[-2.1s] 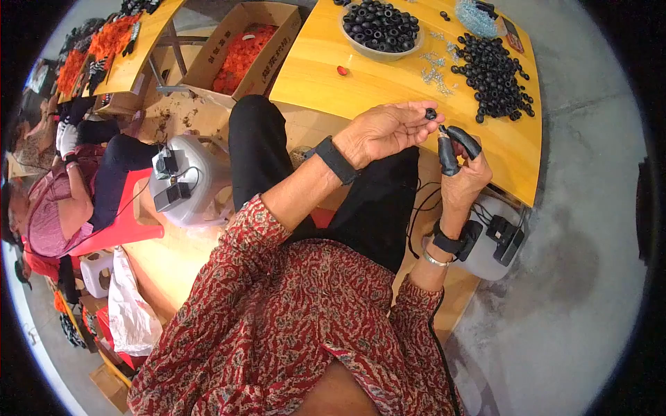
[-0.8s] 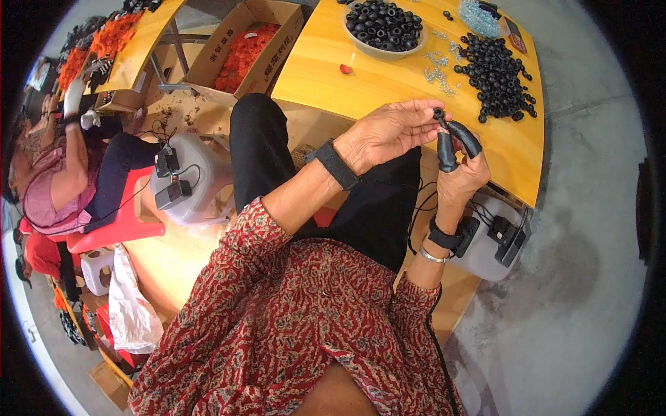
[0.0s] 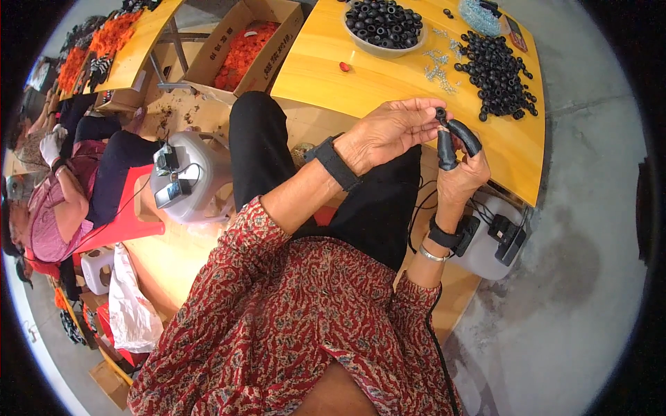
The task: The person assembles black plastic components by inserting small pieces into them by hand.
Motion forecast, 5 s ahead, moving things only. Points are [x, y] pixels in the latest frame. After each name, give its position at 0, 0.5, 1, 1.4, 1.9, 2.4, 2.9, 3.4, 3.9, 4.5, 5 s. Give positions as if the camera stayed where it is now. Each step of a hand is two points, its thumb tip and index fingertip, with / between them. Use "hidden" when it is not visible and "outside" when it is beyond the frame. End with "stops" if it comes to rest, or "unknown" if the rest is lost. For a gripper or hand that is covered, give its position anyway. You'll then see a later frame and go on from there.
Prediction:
black plastic round shell: [440, 112] [442, 114] [442, 116] [438, 118] [443, 133] [437, 143] [435, 141] [432, 137] [444, 136] [451, 147] [441, 149]
small black plastic plug: [442, 121] [443, 122] [443, 124] [437, 127] [441, 141] hidden hidden hidden hidden hidden hidden
left hand: [429, 106]/[442, 105] [431, 110]/[444, 107] [433, 111]/[445, 109] [429, 113]/[442, 113] [437, 126]/[449, 126] [432, 133]/[437, 135] [427, 131]/[438, 125] [426, 131]/[436, 122] [438, 162]/[452, 124] [440, 173]/[460, 133] [434, 176]/[453, 135]
right hand: [444, 131]/[455, 125] [446, 133]/[457, 127] [442, 134]/[454, 130] [440, 135]/[451, 130] [441, 145]/[458, 120] [434, 155]/[444, 133] [431, 153]/[441, 132] [427, 145]/[438, 128] [435, 146]/[449, 130] [442, 158]/[458, 141] [434, 160]/[449, 142]

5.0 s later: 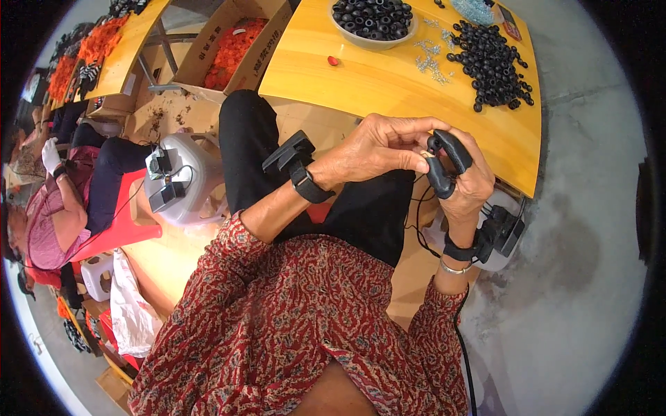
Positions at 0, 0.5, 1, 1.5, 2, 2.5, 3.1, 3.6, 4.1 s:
black plastic round shell: [478, 108] [478, 108] [478, 108] [478, 108] [478, 108] [478, 108] [478, 108] [459, 105] [435, 102]
left hand: [428, 170]/[447, 127] [425, 167]/[444, 133] [427, 162]/[447, 128] [433, 167]/[453, 134] [390, 78]/[400, 66] [381, 78]/[391, 68] [387, 84]/[398, 74] [392, 86]/[402, 78] [420, 97]/[435, 91]
right hand: [428, 153]/[442, 135] [429, 154]/[445, 138] [431, 152]/[445, 137] [439, 154]/[454, 144] [548, 197]/[557, 193] [541, 188]/[543, 189] [487, 115]/[495, 120] [478, 114]/[484, 119] [439, 112]/[441, 104]

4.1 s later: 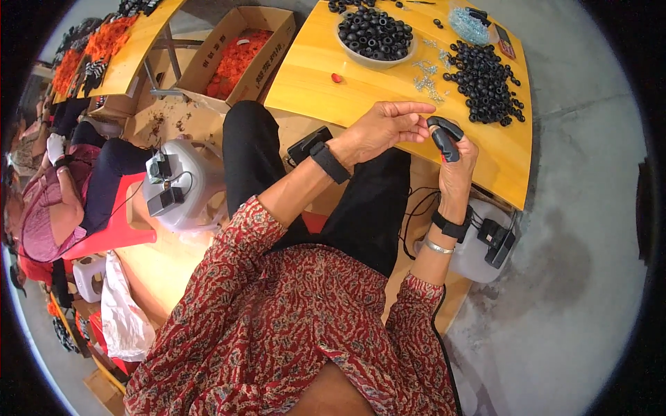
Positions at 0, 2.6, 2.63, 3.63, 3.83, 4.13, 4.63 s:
left hand: [418, 116]/[432, 110] [427, 123]/[431, 121] [422, 123]/[427, 120] [396, 108]/[406, 115] stops
right hand: [436, 131]/[437, 123] [509, 148]/[517, 141] [515, 148]/[521, 142] [523, 123]/[525, 115] [524, 124]/[527, 116] [525, 121]/[527, 110] [522, 125]/[524, 116]

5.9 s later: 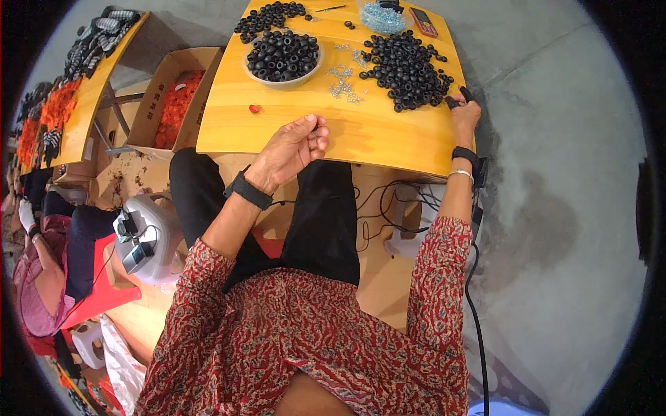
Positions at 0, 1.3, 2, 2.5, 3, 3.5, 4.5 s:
black plastic round shell: hidden [318, 120] [333, 129] [327, 119] [326, 122] [337, 128] [346, 136]
small metal spring: hidden hidden hidden [372, 109] [344, 138] [355, 141] [350, 145]
left hand: [312, 117]/[324, 123] [307, 115]/[322, 113] [324, 123]/[339, 122] [316, 116]/[334, 119] [314, 118]/[338, 112] [325, 132]/[345, 114] [335, 136]/[352, 126]
right hand: [451, 98]/[458, 89] [378, 106]/[378, 91] [376, 101]/[376, 84] [381, 115]/[385, 90] [355, 147]/[362, 114] [362, 151]/[377, 118] [358, 150]/[366, 123]

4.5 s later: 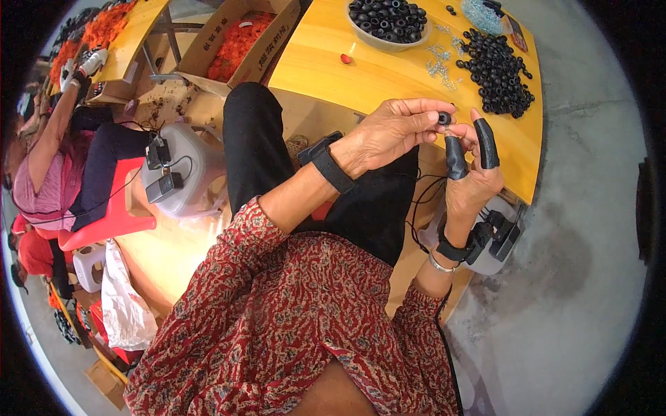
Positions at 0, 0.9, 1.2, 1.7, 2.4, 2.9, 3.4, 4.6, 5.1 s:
black plastic round shell: [444, 119] [443, 122] [442, 125] [436, 125] [427, 102] [424, 98] [433, 98] [438, 101] [441, 104]
left hand: [435, 115]/[451, 111] [433, 118]/[446, 114] [434, 119]/[446, 118] [427, 119]/[439, 119] [416, 98]/[427, 98] [414, 95]/[425, 94] [422, 96]/[433, 92] [426, 99]/[437, 94] [428, 102]/[439, 97]
right hand: [452, 137]/[470, 113] [446, 141]/[471, 113] [446, 142]/[470, 115] [443, 132]/[466, 106] [450, 111]/[458, 103] [456, 109]/[462, 99] [447, 126]/[458, 116] [453, 127]/[464, 116] [447, 126]/[458, 116]

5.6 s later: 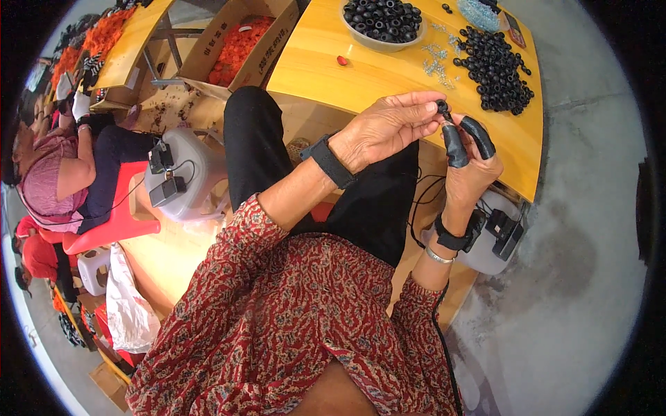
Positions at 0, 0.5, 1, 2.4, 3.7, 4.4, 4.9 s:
black plastic round shell: [442, 106] [444, 110] [446, 112] [445, 112] [446, 123] [449, 130] [444, 124]
small black plastic plug: [447, 115] [449, 119] [449, 120] [444, 122] [444, 133] [447, 139] [442, 134]
left hand: [428, 105]/[441, 97] [431, 109]/[443, 101] [434, 112]/[446, 103] [438, 116]/[447, 106] [437, 121]/[450, 117] [444, 132]/[458, 120] [442, 128]/[454, 117]
right hand: [449, 127]/[459, 116] [446, 131]/[458, 119] [448, 133]/[460, 122] [444, 131]/[455, 126] [446, 139]/[464, 128] [441, 148]/[464, 117] [437, 145]/[459, 116]

